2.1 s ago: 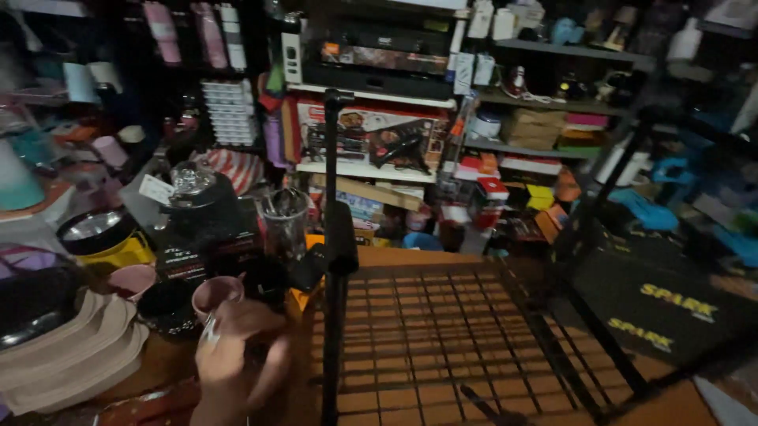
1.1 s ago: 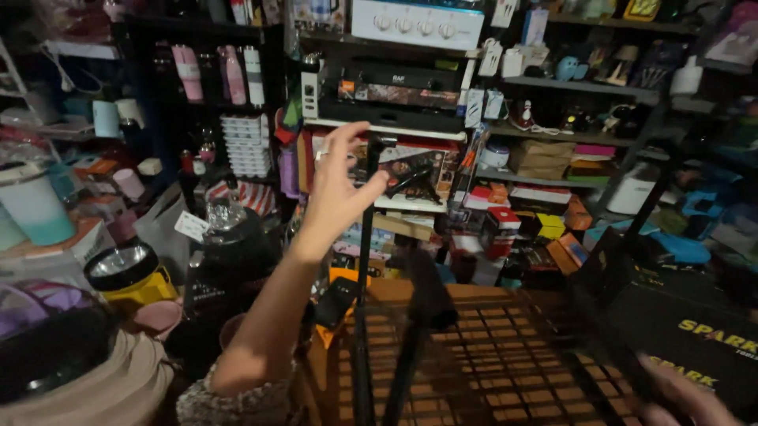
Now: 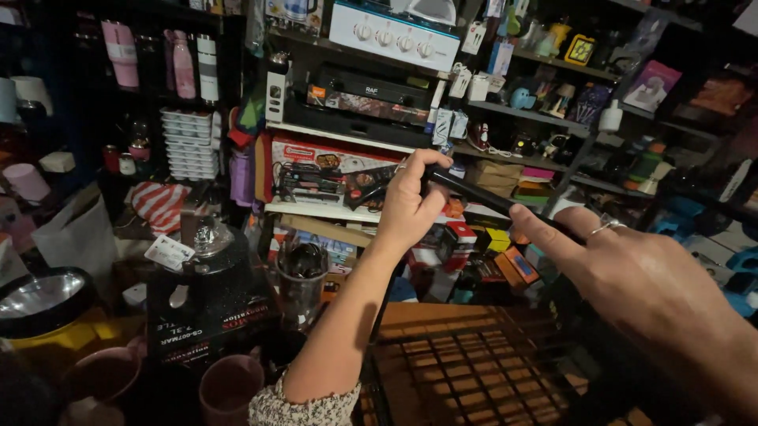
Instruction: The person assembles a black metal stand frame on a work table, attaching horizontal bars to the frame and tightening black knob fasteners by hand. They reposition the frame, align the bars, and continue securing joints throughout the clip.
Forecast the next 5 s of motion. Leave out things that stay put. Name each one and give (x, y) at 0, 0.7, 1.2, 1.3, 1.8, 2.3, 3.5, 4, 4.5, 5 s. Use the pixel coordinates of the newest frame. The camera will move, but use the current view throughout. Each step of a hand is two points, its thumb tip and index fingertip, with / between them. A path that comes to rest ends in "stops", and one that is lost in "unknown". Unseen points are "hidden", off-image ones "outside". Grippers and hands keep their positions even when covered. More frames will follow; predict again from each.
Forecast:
black metal stand frame with wire shelf: (486, 379) (480, 368) (484, 371) (482, 370) (479, 365) (477, 362) (484, 379) stops
black metal tube bar: (527, 217) (508, 202) (515, 207) (511, 208) (480, 204) (485, 220) (509, 208) (498, 204) (500, 219) (499, 205)
left hand: (437, 190)/(445, 164) (413, 152)/(448, 156) (415, 155)/(446, 157) (413, 157)/(444, 158) (410, 156)/(440, 156) (409, 156)/(436, 154) (413, 165)/(441, 154) (412, 167)/(435, 154) stops
right hand: (592, 266)/(527, 202) (566, 248)/(510, 200) (556, 246)/(478, 194) (550, 248)/(479, 192) (513, 249)/(481, 191) (503, 236)/(469, 194) (588, 214)/(503, 200) (575, 251)/(504, 202) (544, 248)/(510, 208) (555, 240)/(508, 198)

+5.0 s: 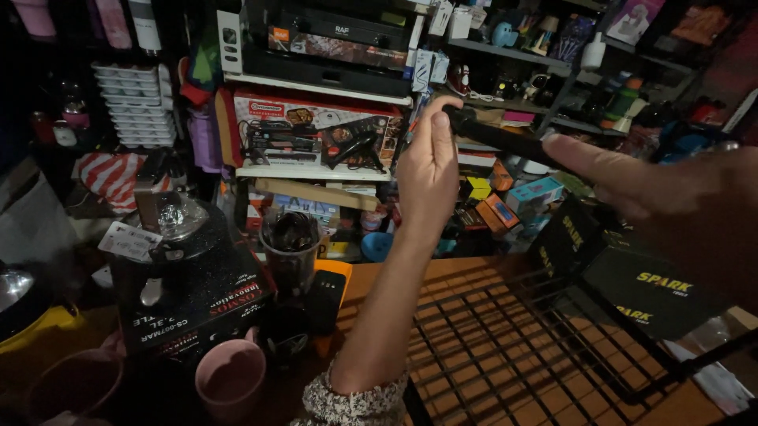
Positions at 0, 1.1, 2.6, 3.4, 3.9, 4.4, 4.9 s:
black metal stand frame with wire shelf: (519, 343) (522, 348) (530, 347) (523, 350) (528, 348) (526, 348) (537, 353)
black metal tube bar: (542, 154) (549, 167) (566, 149) (562, 136) (648, 150) (589, 209) (578, 222)
left hand: (439, 119)/(459, 101) (437, 122)/(460, 101) (440, 123)/(461, 102) (435, 122)/(456, 101) (433, 121)/(455, 102) (433, 124)/(449, 96) (453, 128)/(462, 95)
right hand: (613, 192)/(557, 145) (600, 196)/(568, 200) (603, 188)/(594, 121) (610, 147)/(618, 133) (659, 178)/(611, 134) (615, 243)/(600, 194) (559, 250)/(537, 219)

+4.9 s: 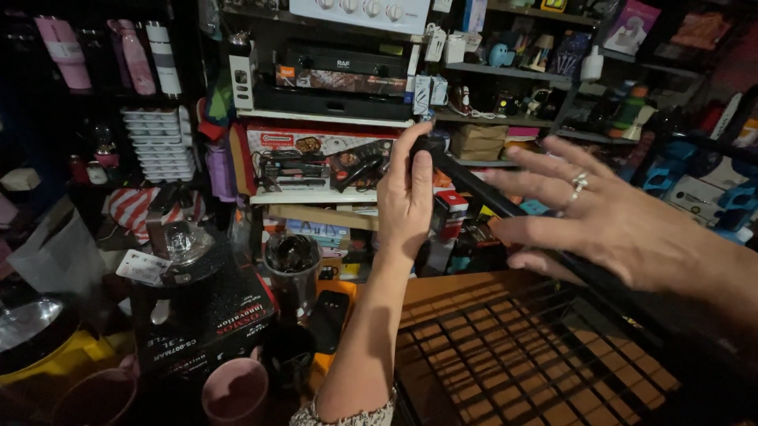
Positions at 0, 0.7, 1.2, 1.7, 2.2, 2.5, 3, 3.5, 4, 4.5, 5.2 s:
black metal stand frame with wire shelf: (512, 364) (503, 354) (505, 356) (503, 358) (505, 354) (502, 354) (499, 369) (505, 369) (505, 376) stops
black metal tube bar: (539, 237) (549, 203) (550, 191) (544, 199) (555, 197) (566, 204) (551, 209) (525, 198) (519, 203) (511, 203) (512, 207)
left hand: (422, 156)/(430, 125) (433, 169)/(426, 122) (407, 148)/(426, 123) (410, 150)/(431, 128) (442, 174)/(444, 144) (431, 166)/(442, 143) (439, 174)/(444, 147) (433, 169)/(413, 124) (404, 130)/(443, 138) (397, 131)/(435, 139) (403, 140)/(430, 138)
right hand: (524, 264)/(501, 235) (507, 195)/(515, 222) (496, 174)/(478, 166) (535, 172)/(526, 175) (556, 151)/(542, 152) (519, 170)/(508, 164) (639, 175)/(585, 154) (590, 242)/(532, 196) (588, 249)/(512, 199) (594, 315)/(502, 208) (557, 253)/(512, 210)

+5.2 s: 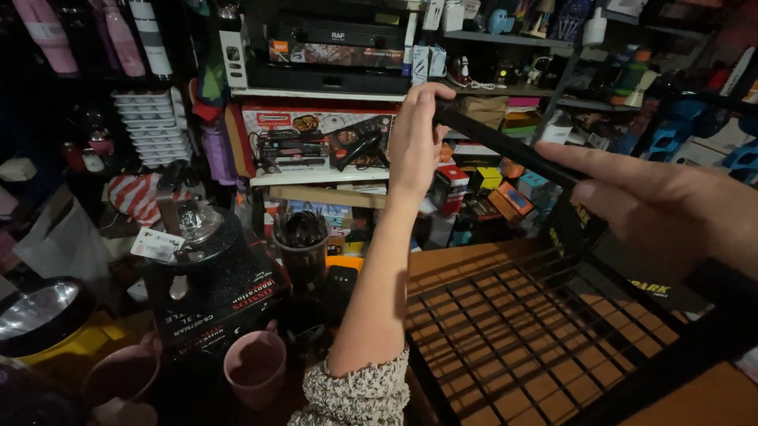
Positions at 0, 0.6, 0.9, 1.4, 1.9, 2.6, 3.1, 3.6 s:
black metal tube bar: (539, 163) (541, 171) (537, 166) (540, 146) (542, 154) (727, 186) (587, 266) (584, 376)
left hand: (427, 96)/(453, 94) (444, 117)/(447, 92) (440, 115)/(445, 91) (442, 117)/(445, 91) (443, 123)/(452, 98) (458, 141)/(435, 109) (607, 306)/(573, 247) (568, 370)/(576, 356)
right hand: (586, 207)/(539, 166) (597, 189)/(548, 162) (592, 193)/(537, 160) (623, 223)/(541, 141) (643, 200)/(562, 147) (753, 291)/(715, 266) (620, 377)/(617, 332) (603, 414)/(603, 371)

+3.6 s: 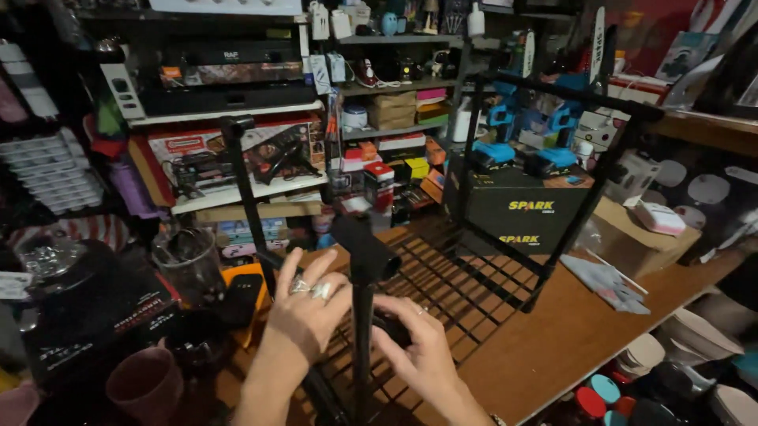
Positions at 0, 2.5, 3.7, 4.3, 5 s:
black metal stand frame with wire shelf: (409, 296) (357, 324) (422, 310) (444, 283) (448, 273)
black metal tube bar: (355, 305) hidden (444, 238) (441, 180) (428, 190)
left hand: (342, 303)/(349, 291) outside/(364, 424) (457, 252)/(484, 210) (474, 204)/(525, 167) (525, 205)/(484, 192)
right hand: (372, 332)/(371, 299) (435, 303)/(430, 296) (505, 258)/(499, 248) (666, 183)/(598, 191) (631, 188)/(593, 202)

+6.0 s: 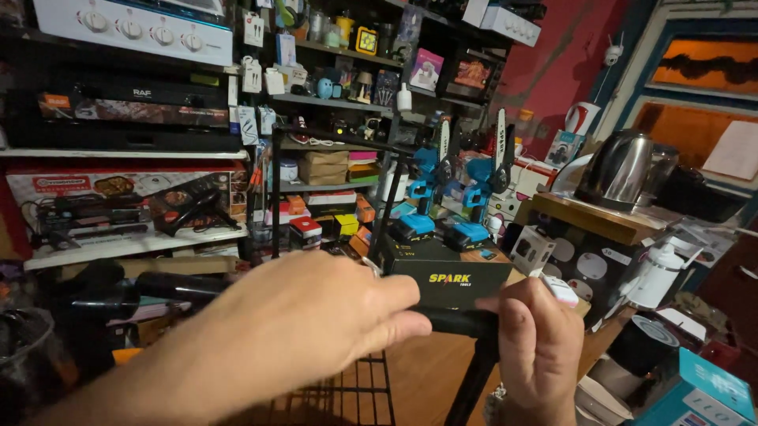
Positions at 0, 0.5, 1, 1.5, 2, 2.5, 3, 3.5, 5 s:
black metal stand frame with wire shelf: (338, 388) (346, 391) (314, 391) (350, 372) (359, 375) (361, 368) (369, 367) (377, 360) (397, 311)
black metal tube bar: (308, 303) (302, 307) (324, 301) (307, 304) (327, 304) (329, 308) (336, 305) (323, 295) (357, 300)
left hand: (420, 328)/(372, 325) (436, 320)/(403, 287) (396, 320)/(341, 295) (386, 318)/(320, 316) (381, 330)/(319, 297) (379, 322)/(309, 308) (379, 338)/(329, 318) (366, 294)/(330, 296) (400, 313)/(368, 302)
right hand: (508, 300)/(485, 316) (508, 294)/(490, 306) (528, 292)/(496, 296) (493, 285)/(499, 332) (719, 267)/(579, 178) (710, 276)/(588, 135) (618, 392)/(466, 340) (618, 418)/(434, 345) (517, 247)/(492, 196)

